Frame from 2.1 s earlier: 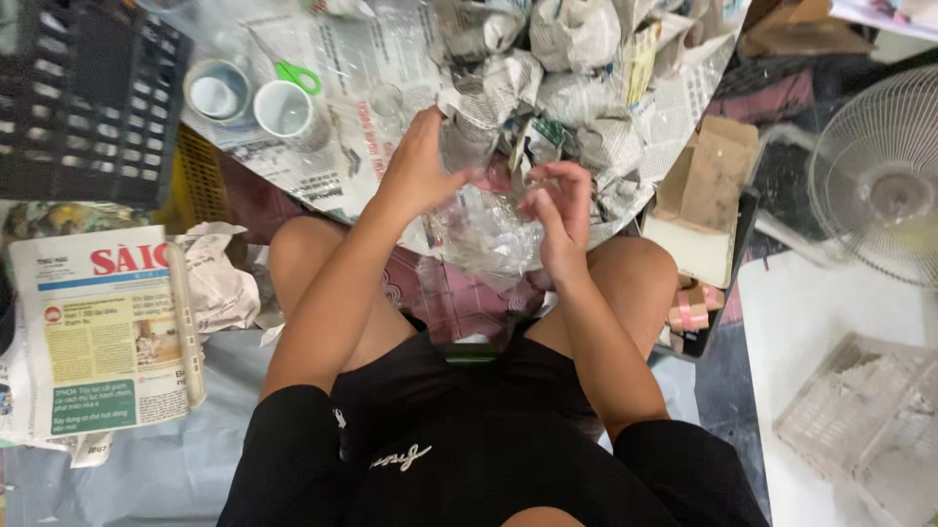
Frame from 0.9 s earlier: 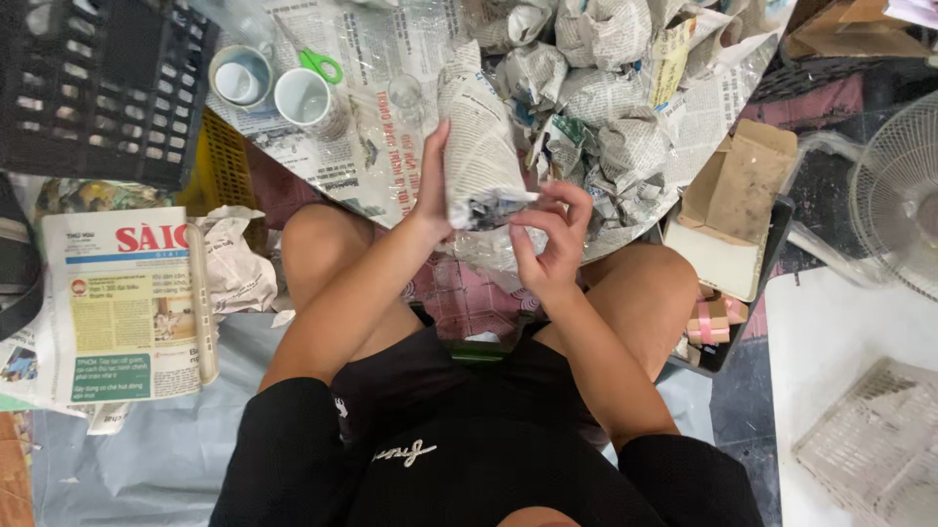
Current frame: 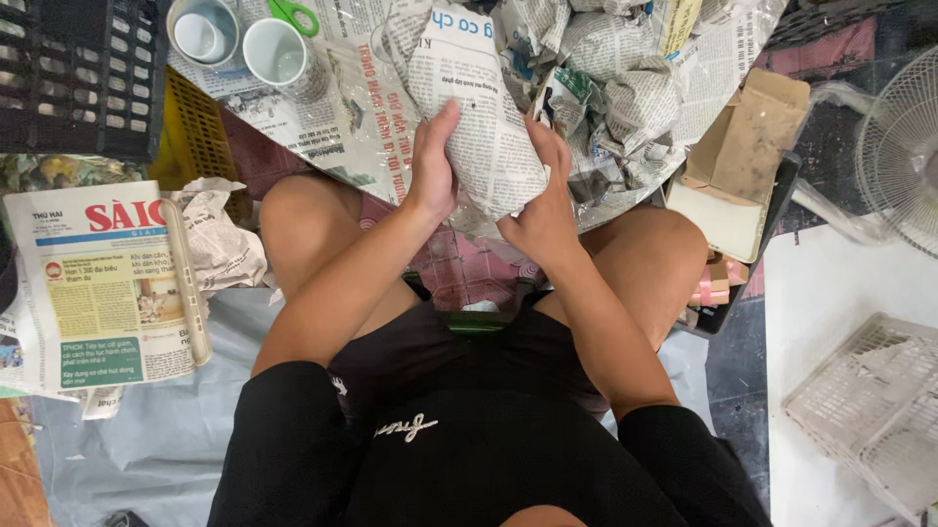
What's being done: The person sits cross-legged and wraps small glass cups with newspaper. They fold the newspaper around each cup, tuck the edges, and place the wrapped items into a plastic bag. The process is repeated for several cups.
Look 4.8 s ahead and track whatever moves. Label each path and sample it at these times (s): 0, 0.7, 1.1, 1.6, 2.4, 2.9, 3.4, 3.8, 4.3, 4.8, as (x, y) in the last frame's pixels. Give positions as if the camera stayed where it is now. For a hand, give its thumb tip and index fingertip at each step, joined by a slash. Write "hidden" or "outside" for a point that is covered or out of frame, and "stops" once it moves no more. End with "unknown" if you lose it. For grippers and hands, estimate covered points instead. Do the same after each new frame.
newspaper sheet: (475, 114) (394, 99) (396, 156) (471, 146) (481, 149) (489, 132) (548, 112) (538, 100) (613, 112) (646, 85)
tall clear glass: hidden hidden hidden hidden hidden (574, 150) (584, 111) (560, 128) (554, 142) (356, 107)
left hand: (448, 107)/(483, 103) (312, 72)/(363, 39) (332, 70)/(366, 39) (434, 89)/(460, 79) (471, 145)/(484, 127) (321, 69)/(336, 46) (465, 137)/(475, 111) (525, 214)/(526, 139) (522, 230)/(516, 129) (352, 150)/(293, 79)
right hand: (494, 198)/(495, 142) (490, 212)/(496, 197) (533, 221)/(506, 210) (489, 207)/(513, 121) (554, 171)/(531, 146) (634, 160)/(589, 130) (616, 156)/(576, 127) (597, 178)/(558, 156) (615, 177)/(591, 154) (678, 154)/(668, 116)

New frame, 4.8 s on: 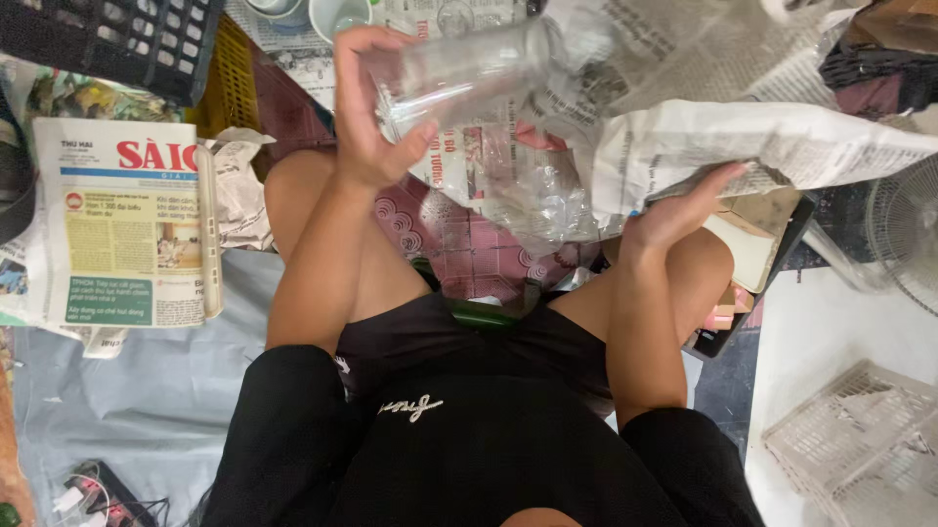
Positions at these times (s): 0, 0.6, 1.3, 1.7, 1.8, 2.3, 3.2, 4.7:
newspaper sheet: (718, 102) (691, 105) (670, 108) (668, 115) (669, 118) (667, 134) (537, 133) (563, 210)
tall clear glass: (462, 78) (399, 102) (412, 50) (410, 38) stops
left hand: (435, 122)/(391, 41) (422, 129)/(411, 44) (431, 84)/outside (432, 71)/outside (433, 72)/outside (465, 98)/(471, 84) (481, 58)/(481, 40) (462, 113)/(475, 131)
right hand: (741, 175)/(731, 136) (723, 175)/(711, 134) (691, 175)/(676, 138) (679, 178)/(661, 144) (682, 179)/(660, 144) (689, 193)/(676, 157) (733, 206)/(778, 127) (671, 176)/(664, 178)

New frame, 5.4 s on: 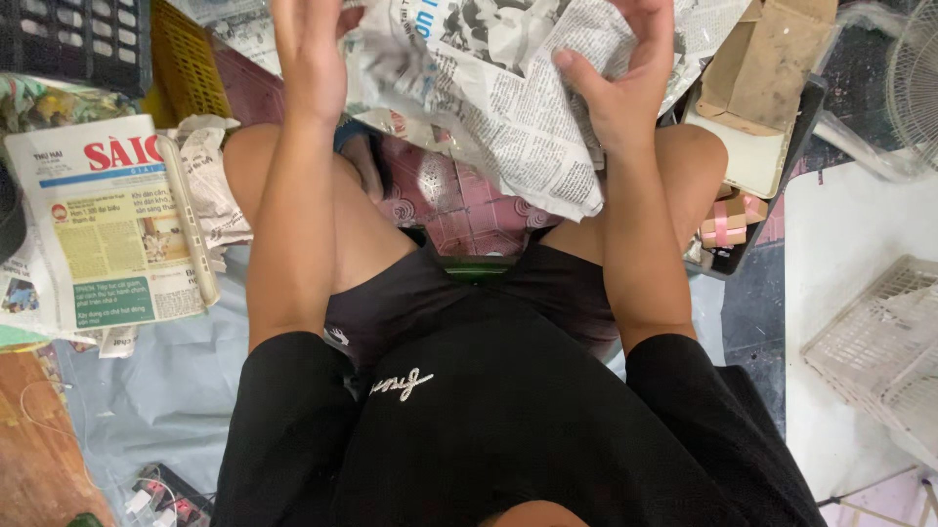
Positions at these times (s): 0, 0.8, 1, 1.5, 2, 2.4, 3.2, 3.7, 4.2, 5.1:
newspaper sheet: (491, 88) (539, 107) (543, 95) (531, 87) (508, 19) (509, 10) (479, 57) (482, 74) (487, 88) (474, 92)
left hand: outside (427, 10)/(447, 7) (424, 10)/(428, 27) (422, 12)/(430, 30) outside outside (392, 16)/(394, 9) (390, 53)/(390, 29) (354, 82)/(388, 89) (460, 90)/(457, 85)
right hand: (558, 55)/outside (572, 56)/outside (588, 51)/outside (612, 46)/outside (529, 115)/(588, 15) (575, 56)/(576, 62) (575, 72)/(581, 48) (601, 46)/(593, 17) (621, 54)/(604, 51) (557, 54)/outside

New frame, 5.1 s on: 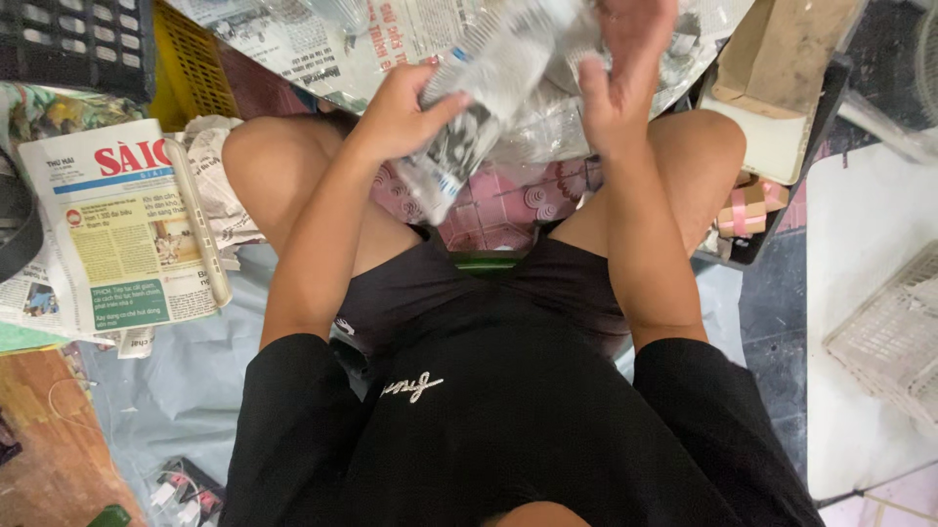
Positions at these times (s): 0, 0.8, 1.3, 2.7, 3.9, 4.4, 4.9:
newspaper sheet: (481, 102) (489, 169) (499, 183) (491, 145) (502, 192) (496, 195) (494, 178)
left hand: (467, 100)/(463, 95) (467, 177)/(466, 160) (489, 193)/(486, 162) (465, 144)/(465, 127) (447, 152)/(469, 151) (447, 156)/(461, 167) (445, 135)/(447, 121)
right hand: (566, 65)/outside (499, 167)/(499, 167) (520, 169)/(516, 157) (515, 141)/(511, 129) (516, 157)/(519, 135) (540, 154)/(516, 152) (507, 154)/(543, 128)

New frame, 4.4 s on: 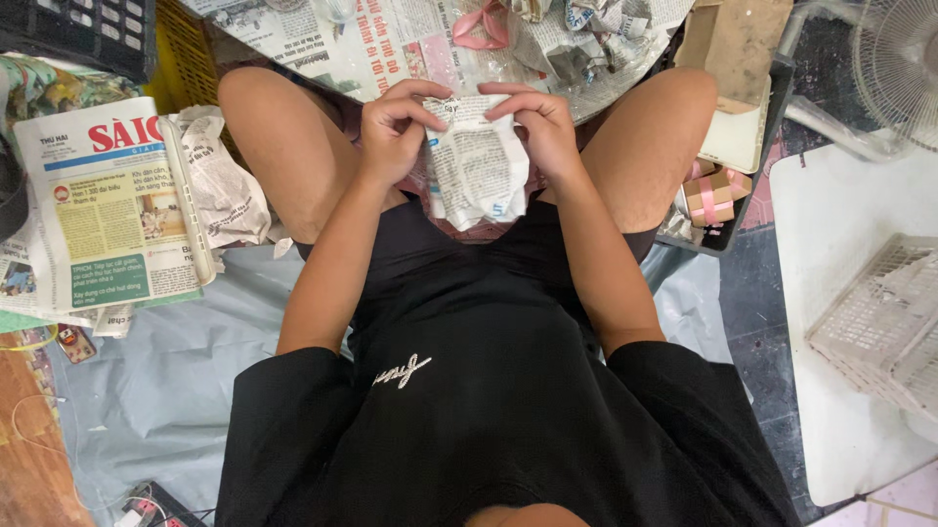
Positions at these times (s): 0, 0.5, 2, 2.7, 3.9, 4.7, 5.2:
newspaper sheet: (475, 158) (473, 142) (475, 135) (473, 141) (472, 166) (469, 121) (467, 131)
left hand: (429, 121)/(442, 127) (426, 102)/(428, 86) (447, 126)/(456, 113) (429, 138)/(453, 142) (471, 156)/(461, 149) (451, 125)/(454, 103) (435, 133)/(464, 135)
right hand: (514, 120)/(492, 116) (484, 120)/(516, 94) (497, 124)/(489, 110) (487, 134)/(487, 120) (482, 133)/(483, 127) (486, 126)/(481, 103) (484, 121)/(469, 103)

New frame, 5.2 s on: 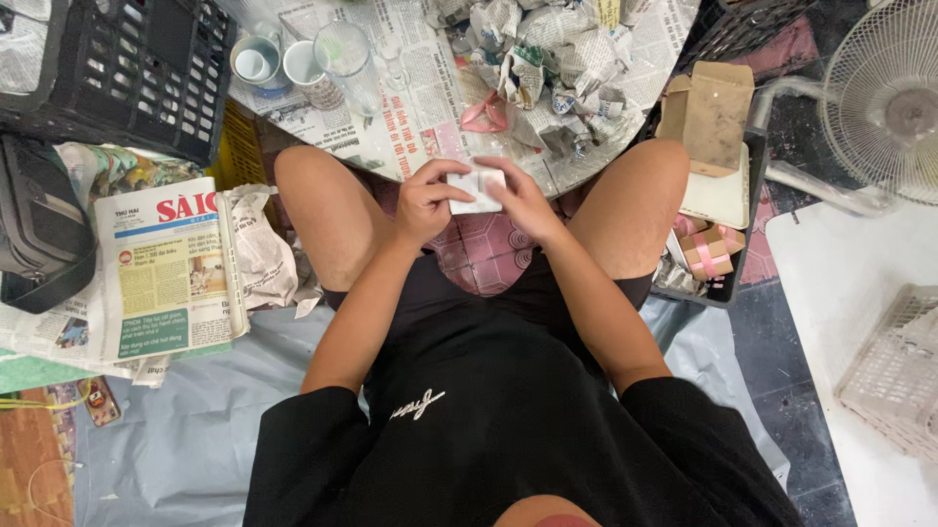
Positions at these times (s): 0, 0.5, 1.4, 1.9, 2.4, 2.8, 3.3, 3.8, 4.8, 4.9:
left hand: (447, 193)/(471, 193) (460, 178)/(449, 188) (467, 198)/(456, 198) (459, 184)/(454, 174) (444, 189)/(456, 190) (448, 187)/(458, 167) (460, 185)/(459, 176) (465, 195)/(460, 184) outside (76, 11)/outside
right hand: (489, 182)/(476, 168) (484, 183)/(484, 160) (476, 192)/(476, 175) (477, 183)/(480, 174) (487, 204)/(471, 180) (479, 189)/(474, 179) (478, 188)/(478, 180) (480, 190)/(482, 182) (389, 194)/(366, 173) (399, 183)/(375, 169)

